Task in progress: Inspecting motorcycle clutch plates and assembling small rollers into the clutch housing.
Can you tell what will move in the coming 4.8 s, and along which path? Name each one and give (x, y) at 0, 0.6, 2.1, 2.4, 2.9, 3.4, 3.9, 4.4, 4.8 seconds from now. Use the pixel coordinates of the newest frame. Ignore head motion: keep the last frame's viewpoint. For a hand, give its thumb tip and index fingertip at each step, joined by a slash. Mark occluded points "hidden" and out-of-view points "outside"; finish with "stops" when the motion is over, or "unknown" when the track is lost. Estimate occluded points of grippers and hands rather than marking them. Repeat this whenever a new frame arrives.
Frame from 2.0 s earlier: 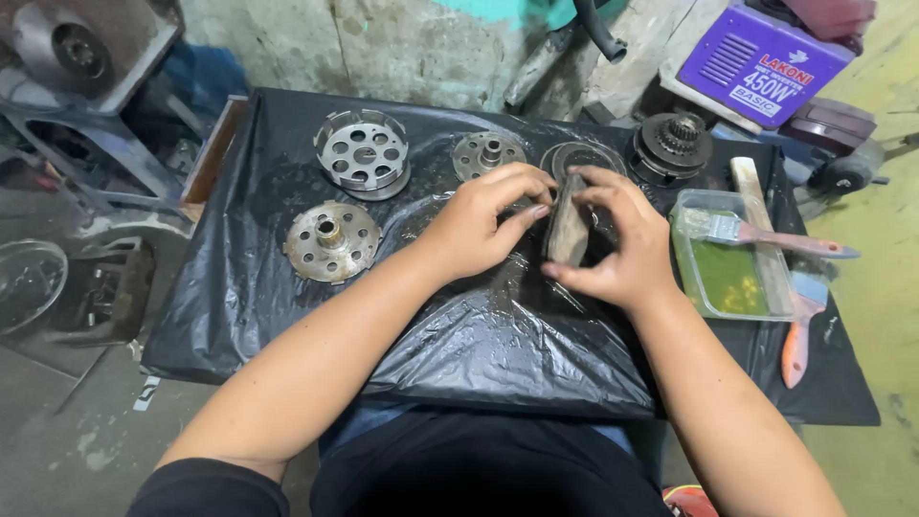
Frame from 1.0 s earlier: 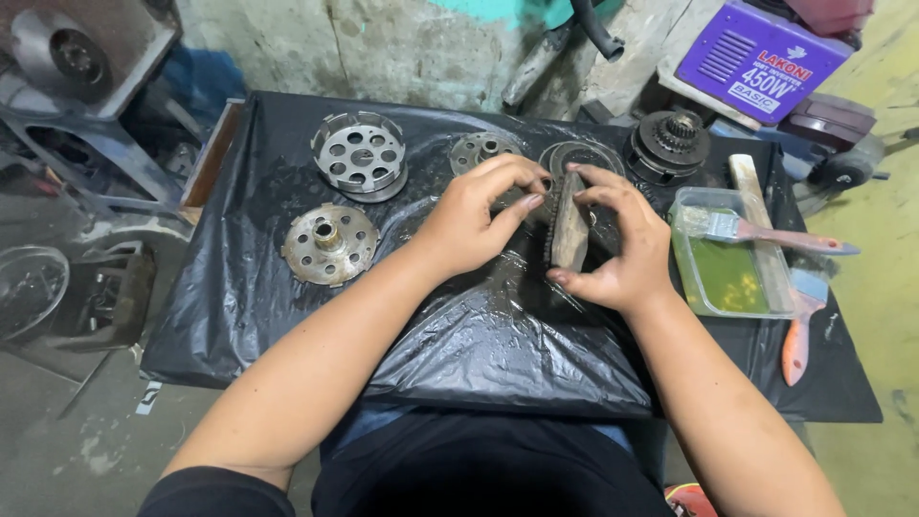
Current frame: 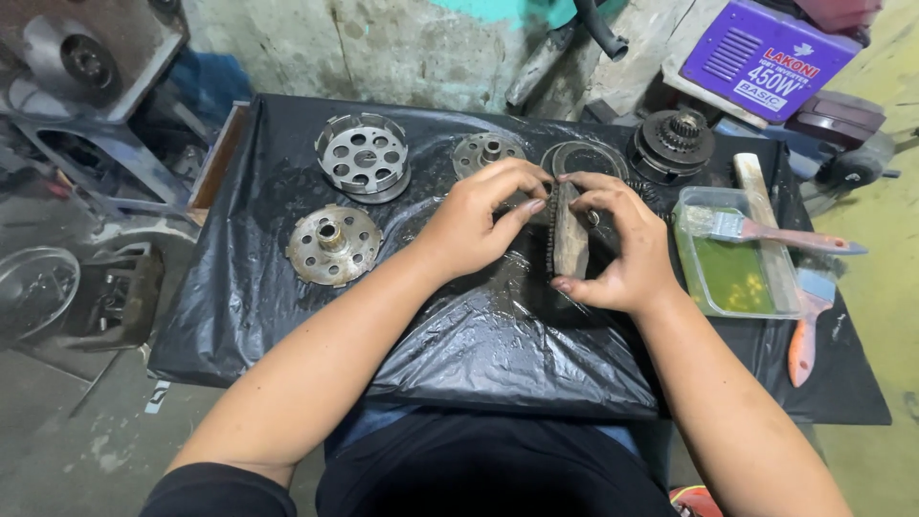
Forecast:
wooden scrub brush: (567, 231) (569, 213) (568, 219) (563, 221) (559, 225) (557, 236) (557, 235) (558, 232) (573, 209)
right hand: (543, 285)/(577, 211) (541, 255)/(585, 194) (539, 267)/(580, 197) (532, 271)/(573, 200) (530, 273)/(569, 201) (530, 287)/(564, 215) (529, 285)/(564, 214) (529, 283)/(566, 211) (538, 250)/(587, 191)

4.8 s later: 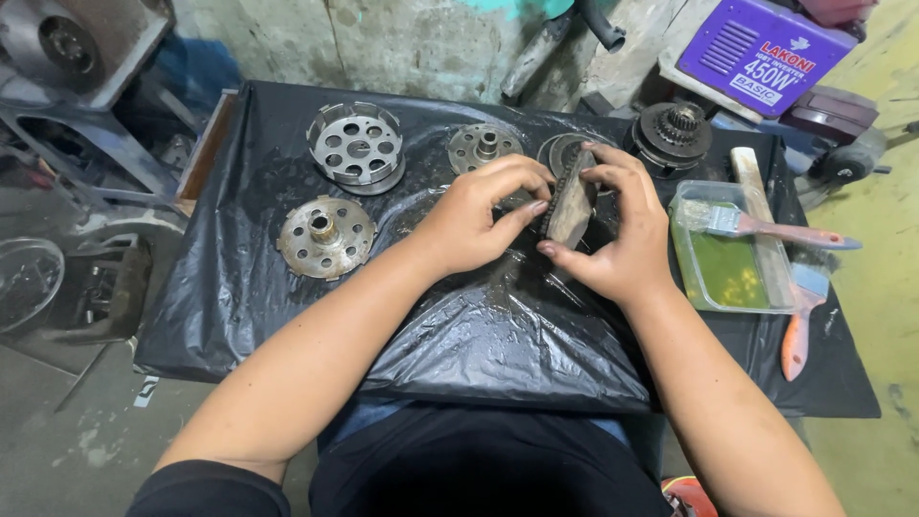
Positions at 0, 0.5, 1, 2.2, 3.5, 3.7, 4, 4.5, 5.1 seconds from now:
wooden scrub brush: (570, 201) (564, 207) (561, 213) (560, 209) (561, 217) (563, 218) (561, 217) (553, 224) (553, 227)
left hand: (543, 203)/(541, 202) (540, 199)/(539, 196) (537, 195)/(538, 191) (539, 195)/(540, 190) (541, 195)/(541, 186) (540, 194)/(542, 185) (541, 193)/(542, 177) (537, 188)/(537, 158) (535, 185)/(532, 171)
right hand: (534, 243)/(584, 182) (526, 249)/(576, 184) (522, 260)/(570, 190) (523, 254)/(571, 190) (533, 264)/(571, 193) (534, 269)/(570, 195) (531, 268)/(571, 192) (522, 270)/(562, 197) (520, 276)/(559, 200)

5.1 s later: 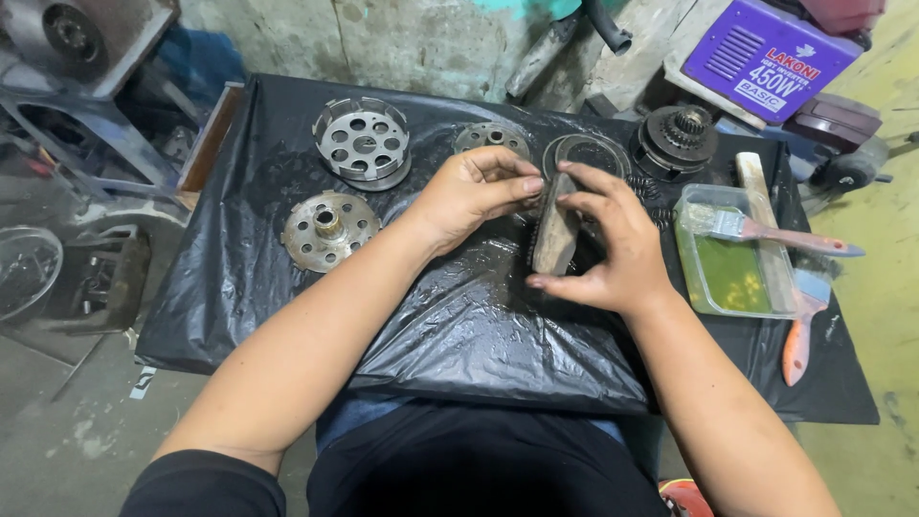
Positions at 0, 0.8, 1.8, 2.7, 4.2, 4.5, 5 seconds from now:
wooden scrub brush: (554, 227) (548, 227) (561, 212) (552, 230) (561, 208) (557, 217) (550, 218)
left hand: (537, 185)/(534, 171) (534, 186)/(531, 172) (541, 193)/(539, 178) (538, 191)/(537, 166) (525, 181)/(537, 156) stops
right hand: (521, 276)/(561, 200) (514, 273)/(558, 202) (524, 256)/(579, 192) (520, 283)/(574, 190) (528, 249)/(579, 159) (527, 261)/(563, 179) (527, 266)/(559, 189)

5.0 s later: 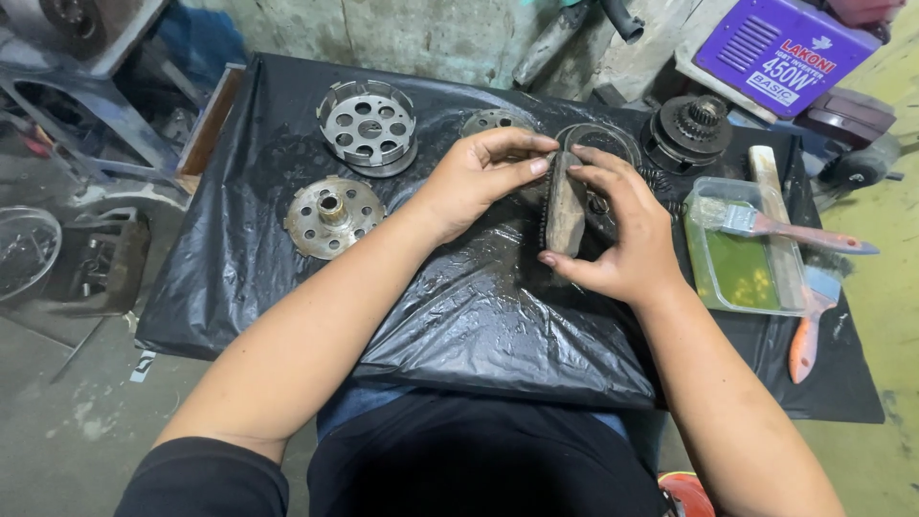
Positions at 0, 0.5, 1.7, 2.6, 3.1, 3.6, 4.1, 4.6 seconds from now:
wooden scrub brush: (563, 207) (581, 197) (568, 194) (581, 183) (568, 193) (560, 200) (553, 208) (557, 211)
small metal bearing ring: (550, 158) (552, 159) (551, 168) (556, 172) (552, 172) (545, 164) (537, 161) (540, 174)
left hand: (547, 168)/(551, 139) (549, 172)/(548, 138) (550, 180)/(554, 147) (549, 175)/(555, 151) (549, 176)/(557, 150) (544, 168)/(547, 131) (535, 174)/(533, 130) (537, 184)/(538, 135)
right hand: (537, 255)/(573, 177) (546, 239)/(597, 163) (529, 242)/(594, 144) (538, 228)/(615, 128) (530, 240)/(595, 141) (530, 245)/(581, 149) (533, 243)/(553, 159) (534, 253)/(560, 162)

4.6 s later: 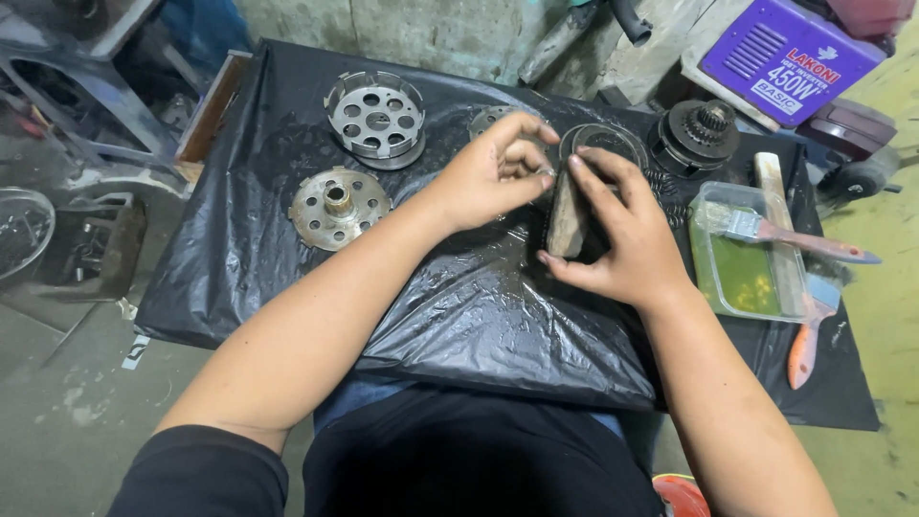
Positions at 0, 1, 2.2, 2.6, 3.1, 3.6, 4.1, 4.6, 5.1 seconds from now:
wooden scrub brush: (566, 210) (578, 200) (566, 205) (559, 213) (567, 204) (576, 198) (560, 209) (548, 219) (560, 205)
left hand: (545, 183)/(549, 134) (553, 192)/(561, 149) (544, 173)/(545, 123) (535, 165)/(535, 117) (544, 187)/(552, 135) (549, 192)/(560, 137) (547, 170)/(549, 121) (533, 160)/(535, 116) (540, 190)/(546, 136)
right hand: (541, 252)/(571, 161) (541, 239)/(595, 147) (533, 243)/(579, 148) (529, 257)/(563, 157) (537, 244)/(578, 148) (539, 236)/(596, 145) (530, 252)/(572, 155) (522, 261)/(553, 164) (531, 248)/(570, 154)

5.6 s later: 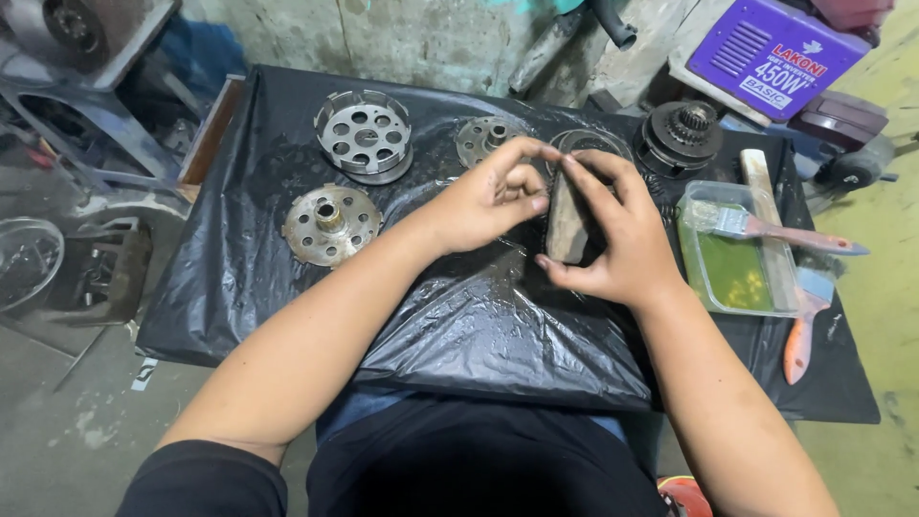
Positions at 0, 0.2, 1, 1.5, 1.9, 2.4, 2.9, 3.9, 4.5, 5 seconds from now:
wooden scrub brush: (566, 215) (546, 245) (557, 211) (555, 206) (552, 208) (576, 193) (562, 203) (543, 223) (551, 214) (542, 220)
left hand: (544, 205)/(554, 152) (514, 152)/(517, 108) (539, 174)/(539, 145) (542, 189)/(545, 163) (535, 174)/(534, 141) (546, 189)/(549, 146) (533, 168)/(534, 151) (526, 185)/(534, 145) (530, 178)/(537, 144) (520, 172)/(525, 130)
right hand: (535, 256)/(564, 162) (528, 290)/(530, 194) (527, 246)/(566, 158) (529, 245)/(571, 154) (521, 247)/(565, 155) (535, 230)/(600, 140) (527, 243)/(577, 154) (519, 267)/(542, 171) (529, 247)/(550, 166) (520, 261)/(540, 167)

